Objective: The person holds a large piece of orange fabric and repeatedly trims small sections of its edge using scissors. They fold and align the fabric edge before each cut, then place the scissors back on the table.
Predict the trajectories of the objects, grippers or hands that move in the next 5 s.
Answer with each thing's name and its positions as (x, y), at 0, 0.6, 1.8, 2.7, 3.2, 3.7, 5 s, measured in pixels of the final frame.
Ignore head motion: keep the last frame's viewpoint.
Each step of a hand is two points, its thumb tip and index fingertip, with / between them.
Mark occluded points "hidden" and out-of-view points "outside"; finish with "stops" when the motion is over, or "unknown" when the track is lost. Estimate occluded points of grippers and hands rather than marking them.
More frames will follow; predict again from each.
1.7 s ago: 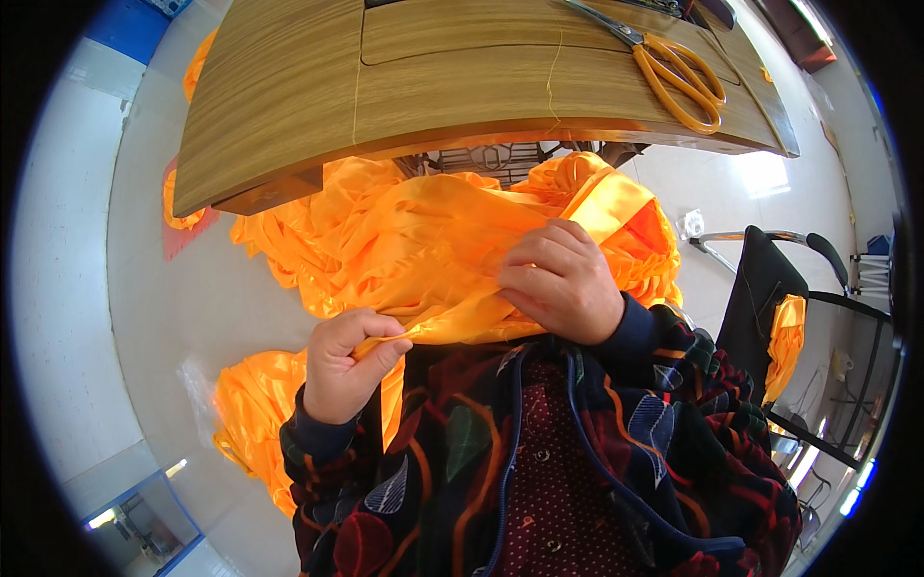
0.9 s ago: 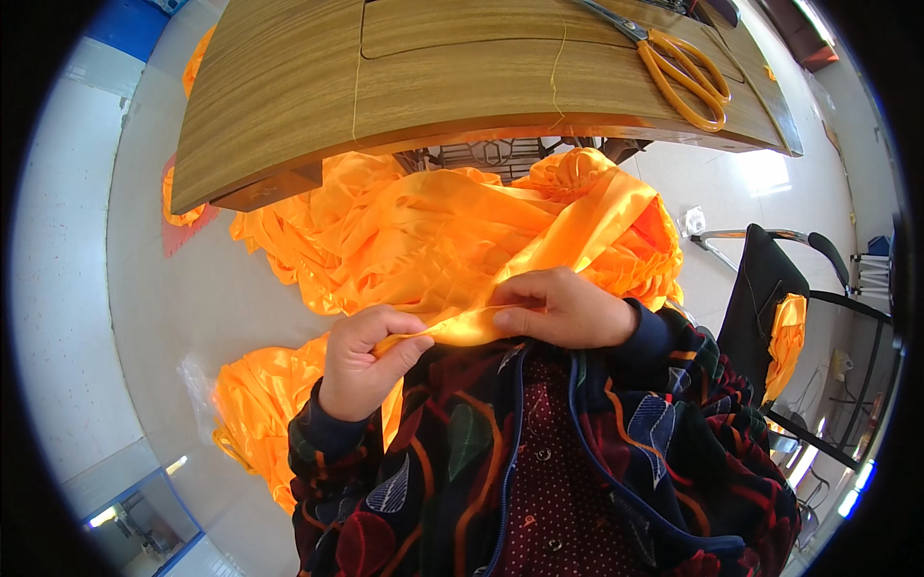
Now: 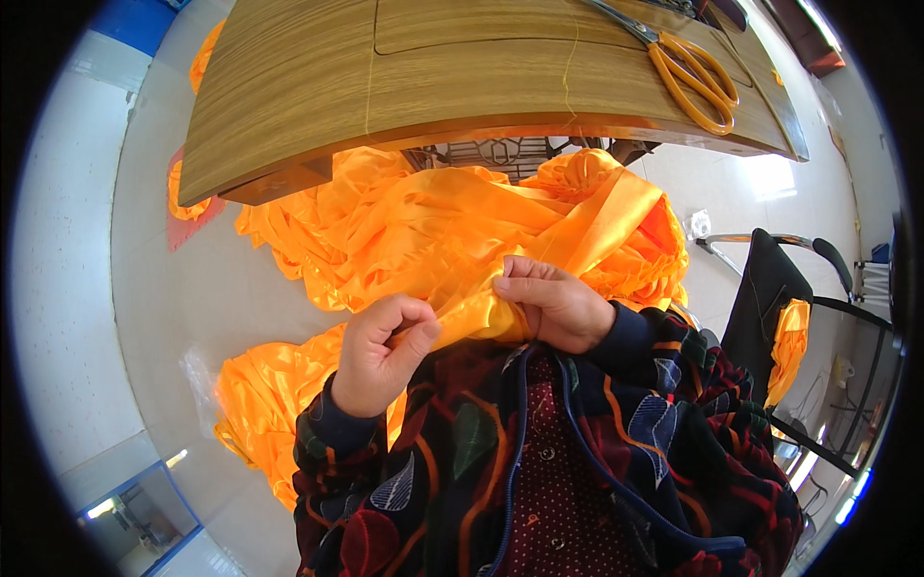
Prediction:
left hand: (437, 332)/(427, 328) (436, 327)/(427, 325) (437, 337)/(423, 332) (475, 307)/(468, 314) (466, 292)/(464, 307) (466, 292)/(465, 307) (489, 308)/(482, 316)
right hand: (498, 279)/(494, 282) (484, 314)/(472, 322) (499, 272)/(486, 288) (504, 319)/(508, 313) (498, 322)/(499, 301) (515, 306)/(520, 296) (510, 319)/(514, 316)

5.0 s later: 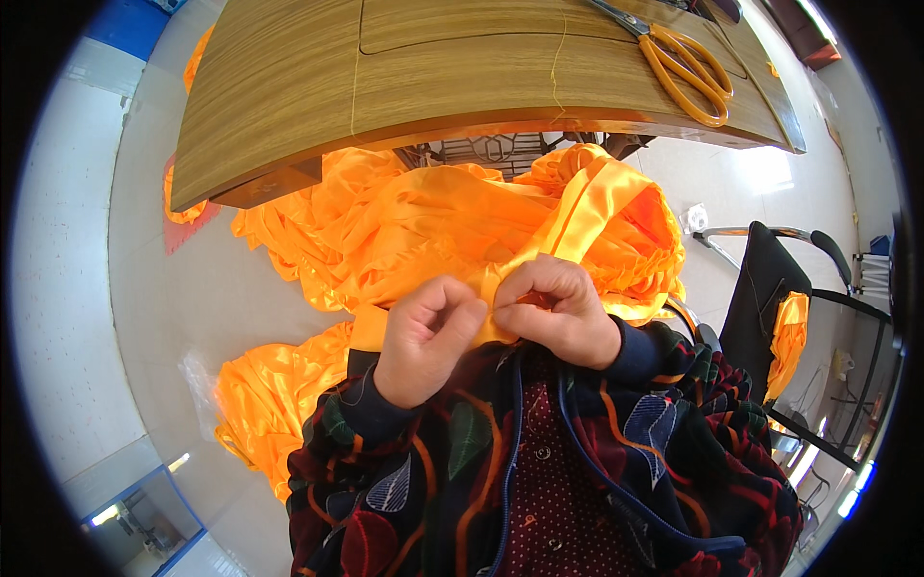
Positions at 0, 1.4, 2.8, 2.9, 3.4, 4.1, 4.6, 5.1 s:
left hand: (481, 307)/(473, 315) (482, 308)/(474, 318) (483, 309)/(481, 310) (488, 315)/(484, 313) (487, 320)/(483, 320) (484, 324)/(475, 320) (490, 321)/(486, 316) (471, 330)/(468, 321)
right hand: (502, 317)/(506, 314) (497, 320)/(501, 309) (502, 311)/(504, 305) (504, 311)/(508, 304) (513, 302)/(522, 295) (522, 295)/(530, 292) (521, 298)/(518, 288) (523, 289)/(521, 271)

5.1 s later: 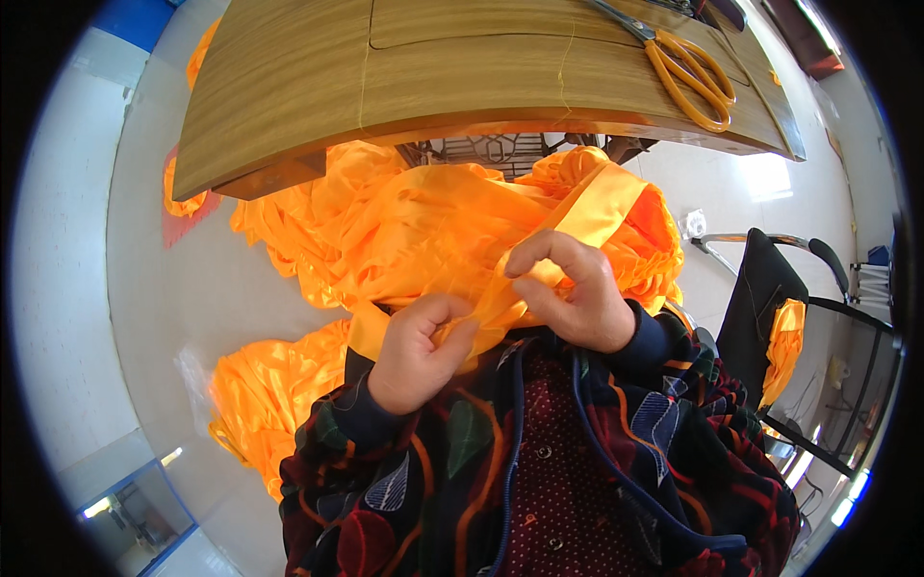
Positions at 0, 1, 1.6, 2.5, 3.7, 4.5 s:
large orange satin fabric: (463, 238) (469, 234) (509, 220) (523, 222) (470, 231) (471, 226)
orange-handled scissors: (666, 52) (666, 52) (666, 52) (666, 52) (656, 53) (609, 337)
left hand: (472, 328)/(468, 319) (494, 300)/(488, 298) (531, 288)/(536, 267) (507, 318)/(514, 312) (466, 268)/(472, 262) (459, 267)/(467, 255)
right hand: (525, 288)/(523, 269) (521, 302)/(529, 281) (548, 284)/(566, 275) (529, 279)/(537, 278) (704, 93)/(691, 45) (603, 397)/(570, 329)

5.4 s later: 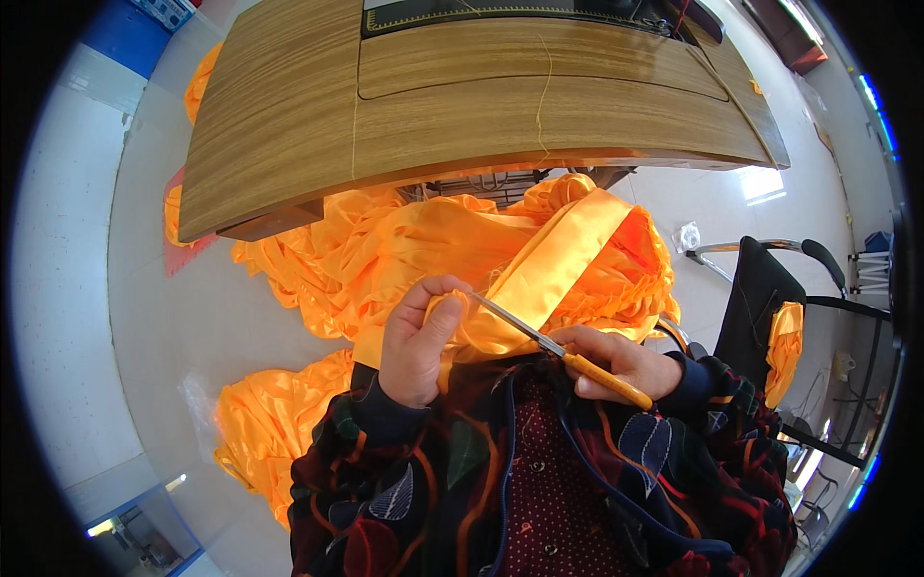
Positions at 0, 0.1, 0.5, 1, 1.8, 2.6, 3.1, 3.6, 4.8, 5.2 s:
orange-handled scissors: (572, 361) (571, 359) (598, 327) (656, 81) (665, 87) stops
left hand: (455, 302)/(460, 286) (454, 303)/(459, 286) (456, 304)/(458, 282) (457, 320)/(479, 299) (459, 325)/(480, 303) (457, 333)/(471, 322) (400, 344)/(392, 347) (436, 332)/(427, 342) (434, 346)/(424, 349) (435, 337)/(427, 338)
right hand: (571, 395)/(542, 347) (569, 396)/(541, 345) (593, 372)/(577, 302) (671, 98)/(666, 64) (515, 304)/(501, 273) (524, 327)/(533, 317) (548, 303)/(549, 299) (566, 284)/(568, 278) (549, 323)/(553, 314) (546, 319)/(554, 303)

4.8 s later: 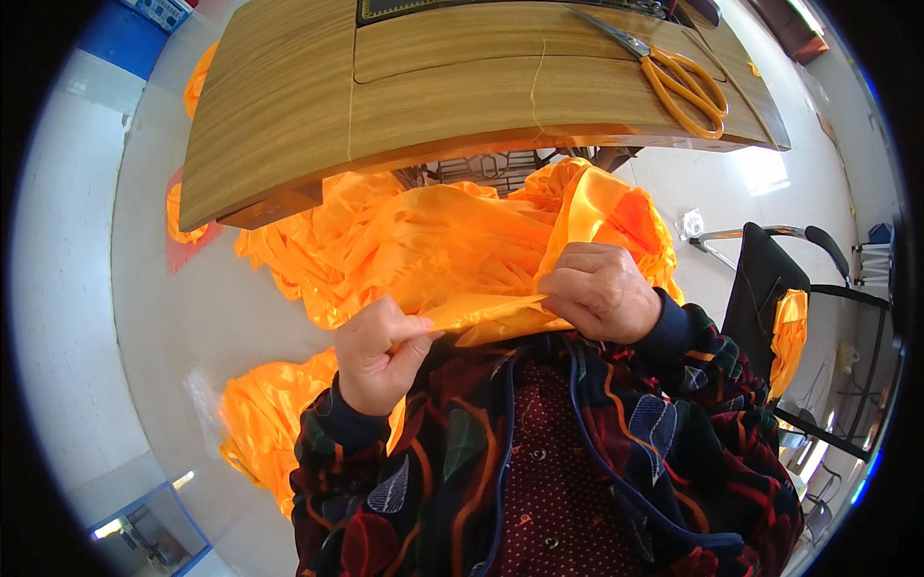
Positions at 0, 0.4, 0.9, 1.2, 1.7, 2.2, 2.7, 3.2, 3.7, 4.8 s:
large orange satin fabric: (463, 258) (467, 258) (476, 251) (474, 258) (484, 260) (482, 240) (489, 245) (491, 249) (488, 252) (480, 255)
left hand: (433, 327)/(422, 329) (433, 317)/(424, 317) (455, 297)/(439, 278) (421, 336)/(406, 310) (498, 328)/(488, 304) (543, 289)/(533, 259) (481, 277)/(484, 253) (477, 279)/(472, 264) (488, 293)/(475, 274) (477, 323)/(488, 299)
right hand: (549, 303)/(553, 293) (546, 299)/(554, 282) (532, 273)/(520, 263) (625, 225)/(610, 226) (649, 238)/(634, 234) (558, 281)/(562, 261) (578, 258)/(579, 248) (561, 267)/(558, 255) (536, 244)/(532, 250) (509, 235)/(510, 231)

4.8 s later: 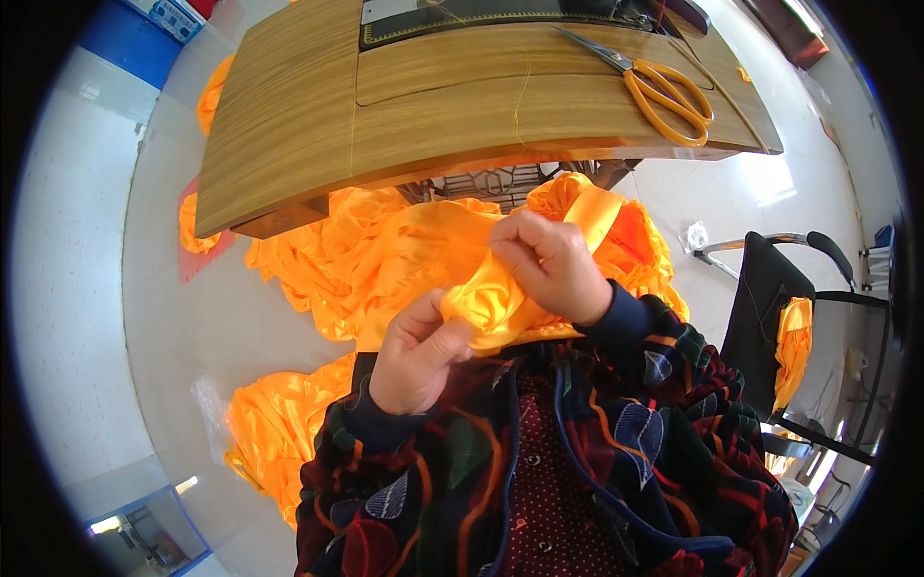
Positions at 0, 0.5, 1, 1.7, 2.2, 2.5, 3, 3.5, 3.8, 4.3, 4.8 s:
large orange satin fabric: (471, 264) (463, 263) (468, 260) (468, 254) (470, 256) (469, 257) (459, 251) stops
orange-handled scissors: (644, 78) (644, 78) (644, 78) (641, 75) (644, 93) (662, 117) (557, 333) (552, 349) (553, 348) (551, 345) (545, 350)
left hand: (466, 326)/(477, 305) (466, 312)/(480, 289) (479, 305)/(470, 289) (462, 303)/(454, 277) (451, 298)/(448, 272) (449, 300)/(438, 280) (431, 292)/(422, 255) (425, 285)/(408, 266) (425, 285)/(407, 266) (426, 286)/(410, 269) (428, 287)/(419, 265)
right hand: (499, 246)/(500, 242) (493, 257)/(493, 250) (486, 268)/(489, 260) (679, 99)/(685, 75) (699, 136)/(674, 76) (689, 174)/(679, 102) (606, 379)/(525, 337) (586, 386)/(519, 346) (585, 382)/(520, 346) (584, 381)/(522, 348) (562, 405)/(524, 335)

